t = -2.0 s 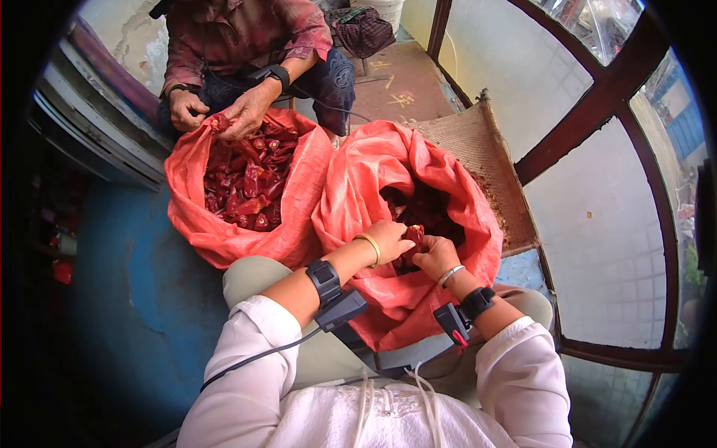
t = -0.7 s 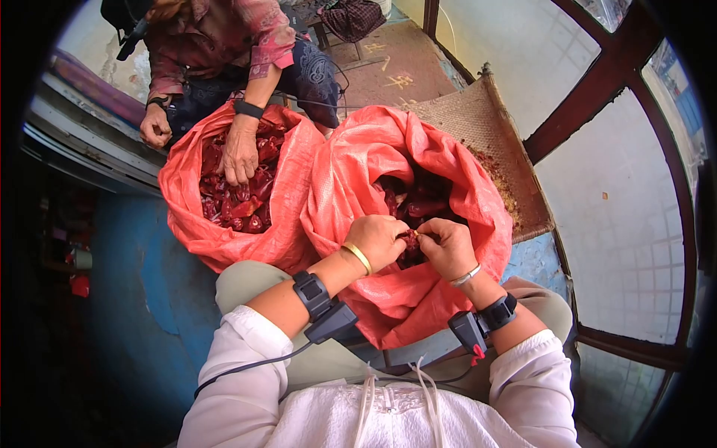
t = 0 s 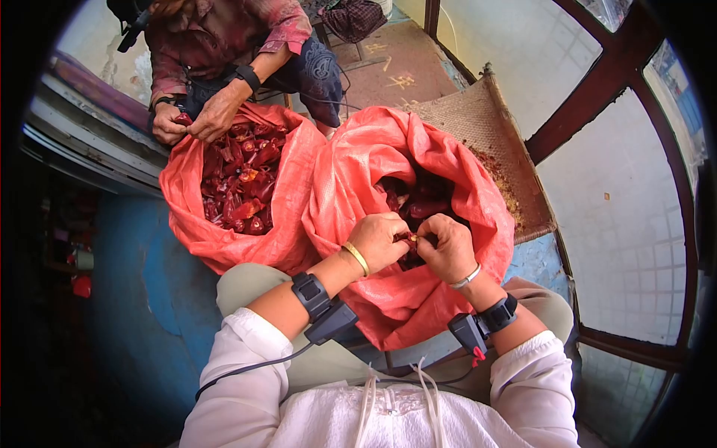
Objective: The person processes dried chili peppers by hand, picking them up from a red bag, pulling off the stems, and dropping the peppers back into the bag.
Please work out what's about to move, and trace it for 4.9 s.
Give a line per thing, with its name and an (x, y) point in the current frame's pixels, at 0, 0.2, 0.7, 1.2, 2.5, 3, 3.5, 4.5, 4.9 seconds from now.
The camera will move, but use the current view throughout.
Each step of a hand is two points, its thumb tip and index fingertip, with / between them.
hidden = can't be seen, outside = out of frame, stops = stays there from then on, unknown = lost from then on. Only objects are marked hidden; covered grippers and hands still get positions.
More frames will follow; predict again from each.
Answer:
dried red chili pepper: (407, 240) (409, 237) (409, 234) (396, 225) hidden hidden hidden hidden hidden
large dried red chili pepper: hidden hidden hidden hidden hidden hidden hidden (422, 256) (413, 218)
left hand: (405, 242)/(404, 233) (409, 240)/(410, 230) (409, 235)/(405, 234) (390, 212)/(396, 215) (414, 281)/(408, 272) (404, 267)/(400, 256) (398, 250)/(398, 246) (412, 266)/(417, 247) (419, 221)/(416, 228)
right hand: (424, 240)/(424, 235) (425, 238)/(427, 235) (426, 232)/(425, 234) (445, 264)/(450, 263) (440, 232)/(444, 214) (434, 221)/(426, 206) (427, 219)/(425, 216) (431, 250)/(430, 247) (439, 223)/(438, 216)

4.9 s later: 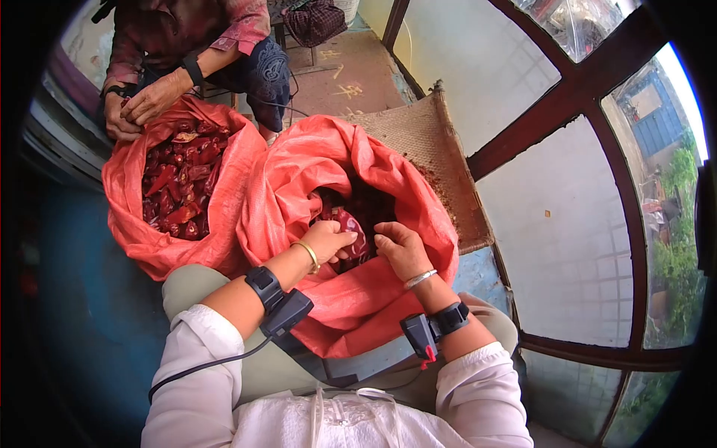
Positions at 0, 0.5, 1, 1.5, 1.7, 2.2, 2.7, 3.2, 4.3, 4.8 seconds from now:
large dried red chili pepper: (350, 231) (348, 234) (342, 228) (344, 224) (345, 223) (348, 225) (345, 225) (256, 169) hidden hidden
left hand: (356, 234)/(352, 240) (354, 231)/(354, 236) (350, 228)/(352, 229) (352, 227)/(355, 226) (353, 224)/(357, 223) (360, 230)/(363, 230) (351, 225)/(356, 225) (253, 167)/(260, 169) (344, 302)/(342, 284) unknown
right hand: (376, 237)/(375, 229) (367, 249)/(372, 245) (366, 244)/(367, 240) (363, 243)/(367, 243) (366, 238)/(368, 242) (370, 242)/(371, 246) (372, 237)/(371, 240) (401, 233)/(419, 208) (389, 254)/(385, 246) (386, 264)/(384, 256)

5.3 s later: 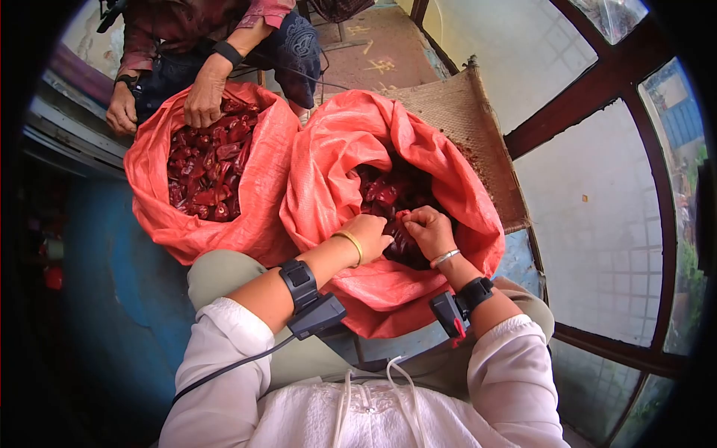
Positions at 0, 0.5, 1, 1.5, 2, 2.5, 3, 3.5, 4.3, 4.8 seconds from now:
small dried red chili pepper: (402, 217) (408, 218) (401, 229) (398, 233) (396, 238) (394, 243) (394, 222) hidden hidden hidden
dried red chili pepper: hidden hidden hidden hidden hidden (408, 246) (414, 220) hidden hidden hidden
left hand: (387, 241)/(379, 232) (405, 225)/(407, 216) (401, 235)/(392, 230) (377, 271)/(373, 261) (375, 260)/(370, 250) (390, 247)/(404, 231) (402, 228)/(404, 217) (212, 145)/(201, 129) (372, 307)/(367, 288) (378, 270)/(372, 261)
right hand: (407, 225)/(406, 220) (420, 223)/(418, 226) (425, 235)/(422, 231) (413, 271)/(420, 263) (395, 238)/(395, 244) (412, 235)/(411, 246) (420, 226)/(419, 233) (405, 242)/(406, 242) (396, 263)/(404, 258) (405, 239)/(408, 238)

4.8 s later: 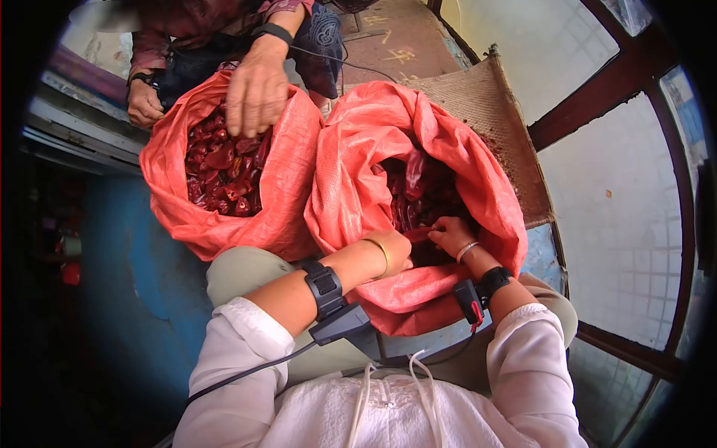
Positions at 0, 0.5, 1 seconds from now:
dried red chili pepper: (418, 234) (432, 225) (433, 228)
left hand: (403, 266)/(396, 256) (430, 236)/(431, 215) (437, 236)/(432, 229)
right hand: (430, 233)/(433, 232) (437, 232)/(437, 230) (443, 224)/(442, 227)

